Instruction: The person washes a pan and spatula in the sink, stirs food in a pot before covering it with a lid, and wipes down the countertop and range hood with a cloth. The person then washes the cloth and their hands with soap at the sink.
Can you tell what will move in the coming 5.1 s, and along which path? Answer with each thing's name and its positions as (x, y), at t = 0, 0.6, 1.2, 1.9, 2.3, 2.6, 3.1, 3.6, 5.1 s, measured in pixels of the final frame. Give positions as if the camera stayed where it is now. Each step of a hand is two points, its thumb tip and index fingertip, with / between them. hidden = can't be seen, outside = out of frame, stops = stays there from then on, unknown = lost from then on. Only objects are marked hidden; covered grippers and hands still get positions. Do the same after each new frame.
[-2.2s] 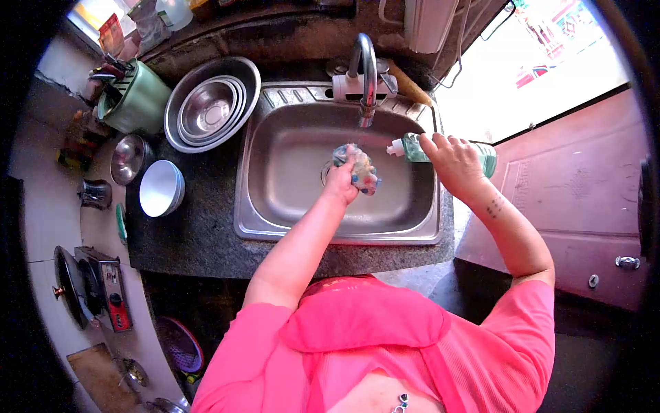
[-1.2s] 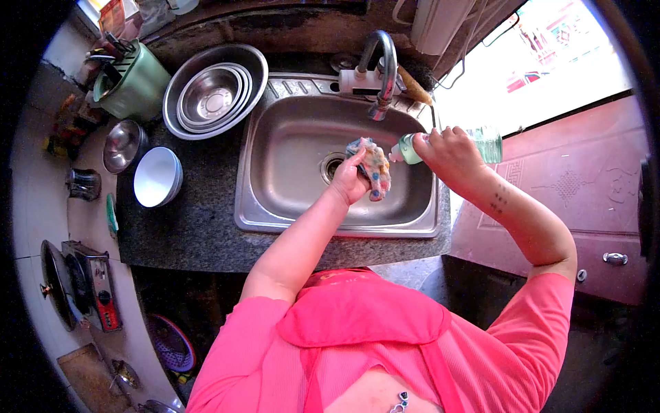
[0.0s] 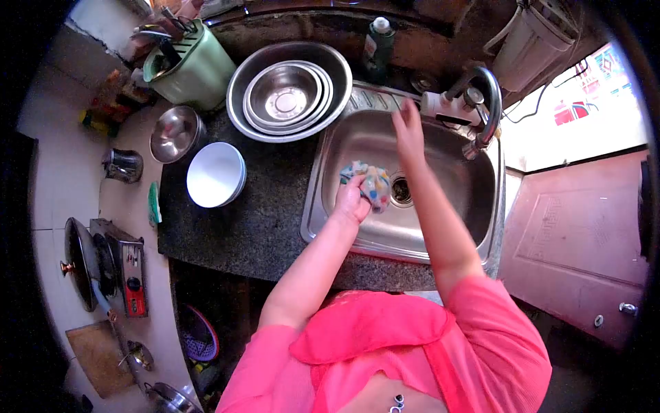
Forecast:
polka-dot dishcloth: (369, 184) (409, 184) (412, 178) (415, 172) (419, 178) (420, 177) (424, 176) (430, 182) (430, 168)
left hand: (366, 174)/(369, 169) (423, 184)/(422, 178) (419, 176)/(426, 181) (419, 175)/(426, 173) (421, 168)/(430, 168) (420, 171)/(428, 168) (432, 169)/(436, 172) (439, 174)/(443, 182) (410, 152)/(425, 149)
right hand: (397, 114)/(408, 103) (427, 179)/(415, 182) (418, 184)/(410, 178) (426, 167)/(412, 168) (422, 152)/(414, 159) (431, 157)/(422, 159) (440, 161)/(424, 163) (446, 171)/(429, 183) (457, 167)/(438, 159)

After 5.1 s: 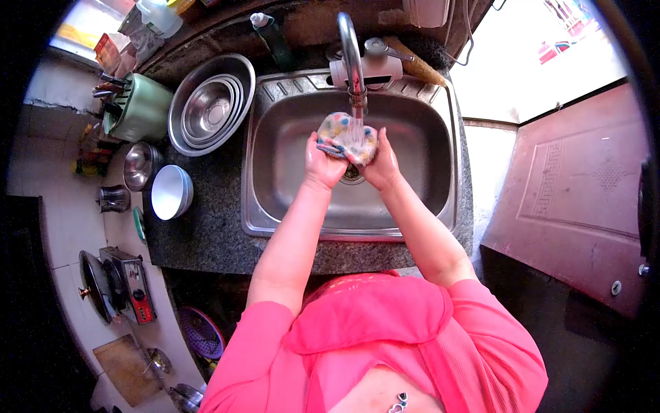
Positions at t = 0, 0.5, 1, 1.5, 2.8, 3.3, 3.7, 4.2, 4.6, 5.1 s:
polka-dot dishcloth: (348, 139) (336, 141) (359, 157) (374, 162) (339, 138) (351, 135) (362, 133) (356, 135) (362, 169) hidden
left hand: (319, 129)/(337, 121) (335, 134)/(343, 130) (349, 135)/(362, 138) (373, 147)/(383, 151) (335, 135)/(340, 129) (356, 139)/(372, 140) (360, 138)/(359, 130) (361, 141)/(365, 125) (378, 179)/(375, 174) (365, 161)/(365, 159)
right hand: (380, 131)/(357, 127) (346, 147)/(341, 143) (370, 129)/(352, 135) (375, 137)/(361, 146) (339, 148)/(356, 133) (355, 123)/(363, 116) (375, 121)/(358, 113) (401, 71)/(410, 47) (372, 165)/(347, 152) (367, 163)/(370, 159)

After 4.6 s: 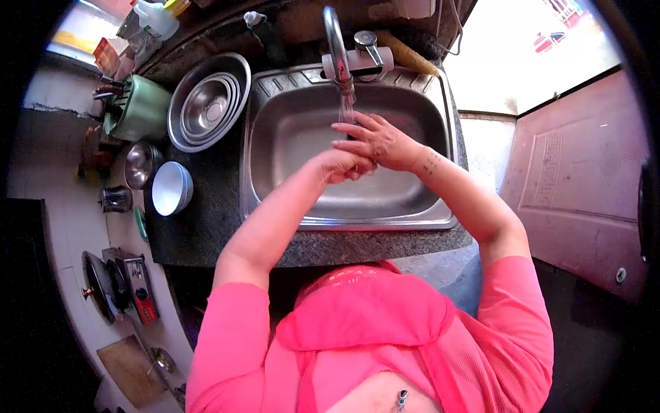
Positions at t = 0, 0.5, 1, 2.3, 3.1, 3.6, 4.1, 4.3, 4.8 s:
polka-dot dishcloth: (357, 157) hidden hidden (468, 339) (529, 350) (564, 353) (561, 374) (559, 380) (556, 393)
red and white plastic bag: outside outside outside outside outside outside outside (545, 398) (545, 402)
left hand: (373, 167)/(369, 162) (360, 150)/(360, 149) (350, 181)/(346, 182) (475, 339)/(475, 332) (541, 344)/(536, 347) (568, 356)/(566, 352) (558, 402)/(558, 409) (549, 397)/(544, 403) (552, 399)/(546, 400)
right hand: (366, 153)/(339, 140) (362, 152)/(364, 148) (348, 205)/(354, 201) (475, 341)/(475, 332) outside outside outside (543, 412)/outside (550, 403)/(547, 407)

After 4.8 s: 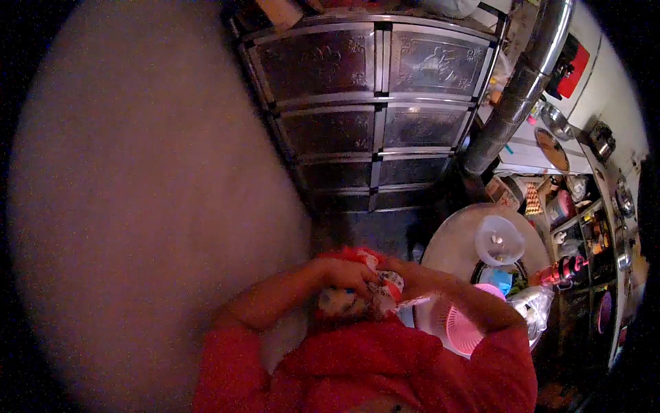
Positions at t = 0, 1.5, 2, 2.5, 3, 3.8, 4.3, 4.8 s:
polka-dot dishcloth: (341, 301) hidden (329, 128) (354, 131) (373, 134) (486, 360) (543, 411) (576, 377)
red and white plastic bag: (373, 275) (355, 45) (346, 35) hidden hidden hidden hidden hidden
metal-framed cabinet door: (315, 62) (229, 105) (289, 80) (322, 56) (328, 65) (328, 65) (328, 65) hidden
left hand: (368, 300)/(381, 289) (272, 164)/(258, 160) (340, 128)/(332, 120) (371, 74)/(375, 61) (377, 118)/(375, 104) (482, 349)/(487, 343) (538, 396)/(536, 389) (578, 362)/(575, 371)
right hand: (390, 303)/(377, 268) (369, 53)/(379, 50) (343, 47)/(350, 35) (416, 96)/(419, 76) (402, 121)/(404, 109) (499, 367)/(502, 357) (544, 412)/(549, 404) (578, 378)/(584, 372)

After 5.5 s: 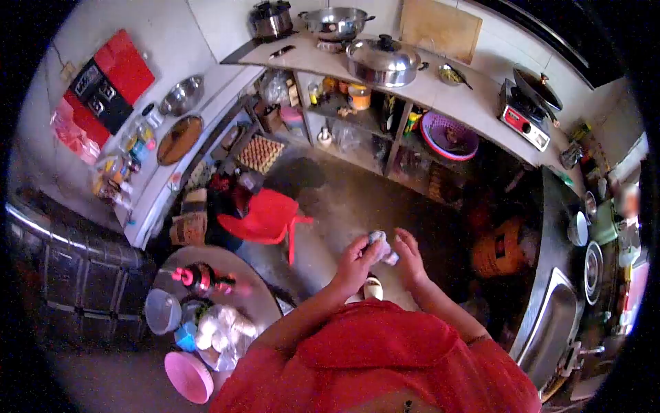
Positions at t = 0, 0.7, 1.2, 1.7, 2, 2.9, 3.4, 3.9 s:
polka-dot dishcloth: (379, 247) (333, 109) (324, 62) (326, 60) (347, 44) (329, 44) (345, 54) (365, 60)
left hand: (379, 247)/(383, 245) (328, 110)/(337, 109) (316, 64)/(330, 62) (318, 53)/(325, 57) (329, 38)/(339, 45) (310, 36)/(324, 42) (344, 48)/(345, 53) (363, 53)/(360, 55)
right hand: (399, 242)/(393, 233) (337, 101)/(333, 105) (326, 77)/(322, 65) (350, 49)/(344, 44) (336, 44)/(334, 36) (361, 31)/(357, 27) (347, 19)/(341, 14) (362, 5)/(362, 7)

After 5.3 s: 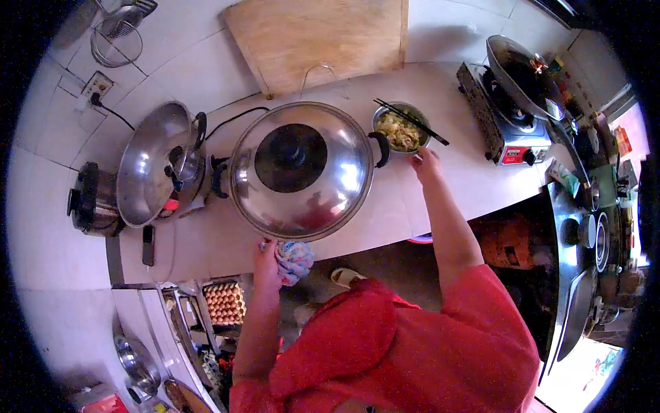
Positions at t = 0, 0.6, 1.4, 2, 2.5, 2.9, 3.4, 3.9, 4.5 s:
polka-dot dishcloth: (293, 260) (307, 267) (288, 380) outside outside outside outside outside outside
bowl of food with chopsticks: (400, 128) (433, 149) hidden hidden hidden hidden hidden hidden hidden
left hand: (271, 238)/(272, 237) (287, 249)/(290, 248) (296, 400)/(290, 392) outside outside outside outside outside outside
right hand: (421, 147)/(420, 148) (456, 173)/(456, 178) (285, 372)/(286, 367) outside outside outside outside outside outside

